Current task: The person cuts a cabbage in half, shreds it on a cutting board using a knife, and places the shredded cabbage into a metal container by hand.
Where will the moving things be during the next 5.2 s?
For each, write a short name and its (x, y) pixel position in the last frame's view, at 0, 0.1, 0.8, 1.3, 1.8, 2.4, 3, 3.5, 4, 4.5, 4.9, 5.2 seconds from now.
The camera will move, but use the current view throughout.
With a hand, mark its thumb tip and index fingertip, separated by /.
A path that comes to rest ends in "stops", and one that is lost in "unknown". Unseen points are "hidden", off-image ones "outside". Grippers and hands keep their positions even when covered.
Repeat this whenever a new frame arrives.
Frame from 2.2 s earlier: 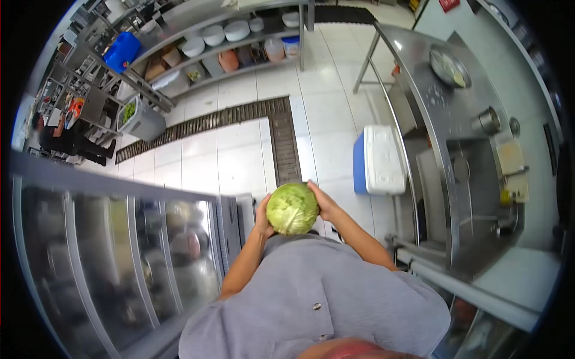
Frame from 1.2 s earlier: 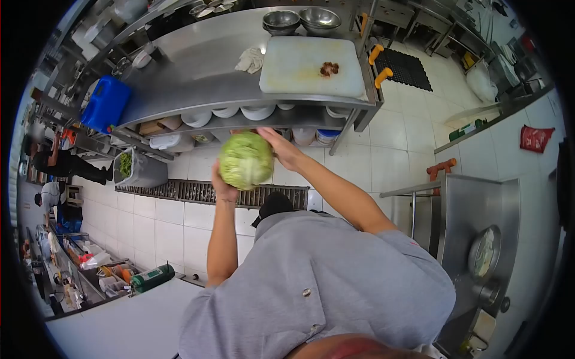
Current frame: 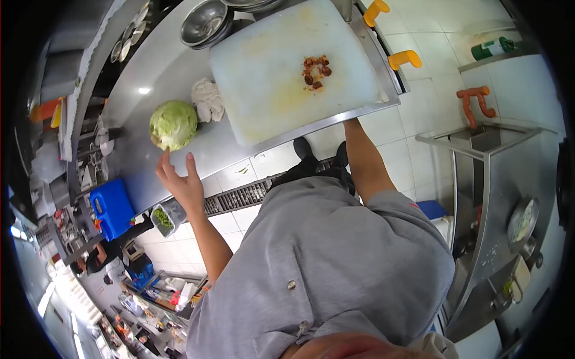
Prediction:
white square bowl: hidden hidden hidden (346, 168) (242, 72) (242, 72) (242, 72) (242, 72) (242, 72) (249, 68) (230, 118) (186, 184)
large knife with orange handle: (403, 60) (403, 60) (403, 60) (403, 60) (403, 60) (427, 113) (338, 110) (300, 101) (389, 96) (382, 100) (354, 85) (350, 91)
bunch of brown meat pieces: (315, 72) (315, 72) (315, 72) (315, 72) (315, 72) (315, 72) (317, 66) (268, 56) (245, 74) (248, 71) (233, 115) (189, 184)
left hand: (189, 155)/(169, 149) (199, 165)/(179, 157) (223, 163)/(208, 149) (235, 141)/(225, 127) (230, 143)/(222, 134) (317, 95)/(304, 58) (320, 85)/(315, 59) (273, 74)/(259, 52) (324, 69)/(325, 59) (228, 83)/(220, 84) (208, 147)/(214, 147) (176, 206)/(180, 204)
right hand: (344, 87)/(342, 90) (342, 84)/(341, 87) (342, 97)/(339, 99) (361, 175)/(355, 172) (319, 62)/(322, 49) (446, 152)/(456, 153) (359, 141)/(370, 139) (332, 126)/(345, 120) (406, 140)/(417, 140) (399, 144)/(410, 143) (377, 124)/(379, 122) (375, 128)/(378, 128)

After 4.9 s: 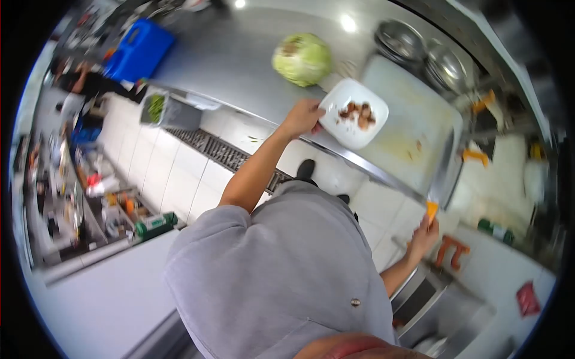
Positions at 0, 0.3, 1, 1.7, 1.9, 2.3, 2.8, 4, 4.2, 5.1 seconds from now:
white square bowl: (353, 113) (242, 107) (183, 48) stops
large knife with orange handle: (438, 184) (430, 183) (442, 197) (437, 177) (425, 184) (399, 185) (270, 177) (215, 160) (207, 145) (353, 258)
bunch of brown meat pieces: (357, 114) (244, 110) (186, 47) stops
left hand: (322, 111)/(323, 116) (218, 114)/(223, 117) (270, 85)/(269, 79) (353, 104)/(351, 95) (331, 113)/(328, 104) (286, 131)/(282, 125) (219, 184)/(220, 186) (185, 212)/(188, 214) (180, 169)/(182, 171) (306, 57)/(299, 34)
right hand: (427, 215)/(426, 215) (421, 216)/(419, 217) (430, 217)/(440, 211) (432, 195)/(439, 184) (420, 200)/(428, 185) (395, 206)/(403, 190) (290, 202)/(293, 185) (230, 176)/(227, 160) (213, 188)/(225, 169) (326, 273)/(344, 267)

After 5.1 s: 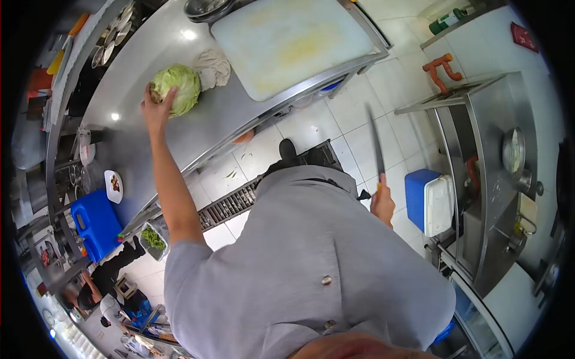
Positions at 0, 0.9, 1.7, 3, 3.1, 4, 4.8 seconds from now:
whole green cabbage: (176, 90) (239, 30) (272, 23) (290, 10) (289, 9) outside (277, 8)
large knife with orange handle: (378, 157) (288, 43) (321, 34) (340, 24) (338, 25) (326, 38) (314, 43)
left hand: (169, 89)/(150, 85) (218, 27)/(213, 17) (259, 8)/(239, 10) outside outside outside (352, 10)/outside
right hand: (376, 191)/(381, 171) (301, 72)/(298, 57) (336, 53)/(341, 50) (354, 45)/(359, 41) (354, 46)/(359, 43) (335, 53)/(339, 48) (323, 51)/(327, 46)

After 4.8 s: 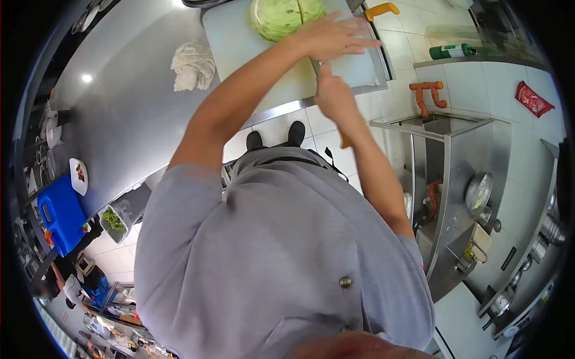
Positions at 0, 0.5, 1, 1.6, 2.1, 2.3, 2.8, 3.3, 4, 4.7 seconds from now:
whole green cabbage: (287, 14) (285, 16) (284, 12) (280, 10) (281, 18) (281, 21) (277, 23) (257, 35) (242, 62) (265, 73)
large knife with orange handle: (316, 68) (315, 64) (312, 69) (307, 56) (315, 62) (318, 65) (301, 75) (362, 128) (334, 95) (319, 83)
left hand: (374, 48)/(389, 37) (365, 52)/(384, 46) (355, 64)/(369, 58) (320, 14)/(313, 1) unknown
right hand: (323, 80)/(330, 75) (319, 80)/(324, 62) (316, 86)/(318, 72) (321, 78)/(318, 66) unknown

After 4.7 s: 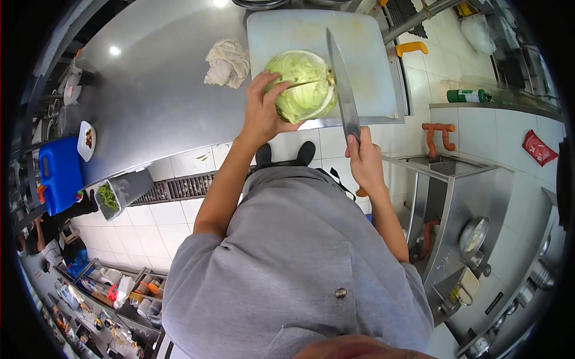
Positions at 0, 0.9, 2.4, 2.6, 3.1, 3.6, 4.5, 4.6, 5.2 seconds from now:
whole green cabbage: (300, 85) (295, 68) (316, 71) stops
large knife with orange handle: (347, 106) (346, 109) (368, 141) (370, 140) (371, 143) (388, 139) (378, 140) (368, 133) (379, 122)
left hand: (301, 117)/(287, 78) (300, 74)/(271, 39) (316, 66)/(322, 42) (316, 69)/(320, 43) (313, 70)/(318, 44) (313, 70)/(327, 45) (318, 74)/(324, 47) (319, 72)/(323, 44) (318, 59)/(302, 40)
right hand: (350, 136)/(354, 135) (353, 134)/(357, 133) (378, 164)/(380, 171) (381, 164)/(383, 170) (382, 163)/(382, 169) (402, 154)/(393, 156) (383, 150)/(380, 138) (374, 150)/(372, 144) (384, 132)/(380, 117)

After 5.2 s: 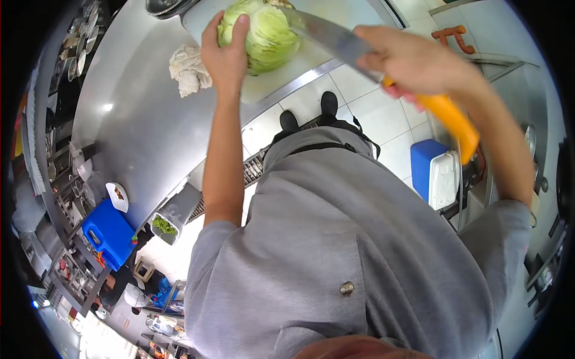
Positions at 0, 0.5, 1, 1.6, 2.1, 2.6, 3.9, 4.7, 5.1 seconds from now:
whole green cabbage: (261, 35) (275, 42) (271, 51) (260, 45) (243, 24) hidden hidden hidden hidden
green cabbage half: hidden hidden hidden hidden hidden (249, 34) (213, 84) (240, 55) (240, 55)
green cabbage half: hidden hidden hidden hidden hidden (270, 7) (270, 7) outside outside
large knife with orange handle: (353, 50) (381, 44) (346, 86) (327, 77) (302, 64) (323, 79) (309, 61) (378, 75) (371, 61)
left hand: (251, 20)/(228, 13) (263, 20)/(245, 6) (247, 22)/(233, 11) (229, 12)/(217, 6) (232, 16)/(204, 9) (241, 18)/(214, 13) (197, 85)/(195, 79) outside outside
right hand: (363, 60)/(353, 44) (410, 63)/(419, 61) (365, 119)/(370, 101) (338, 106)/(339, 91) (328, 90)/(325, 75) (352, 111)/(350, 97) (334, 82)/(339, 77) (383, 96)/(383, 98) (375, 81)/(377, 84)

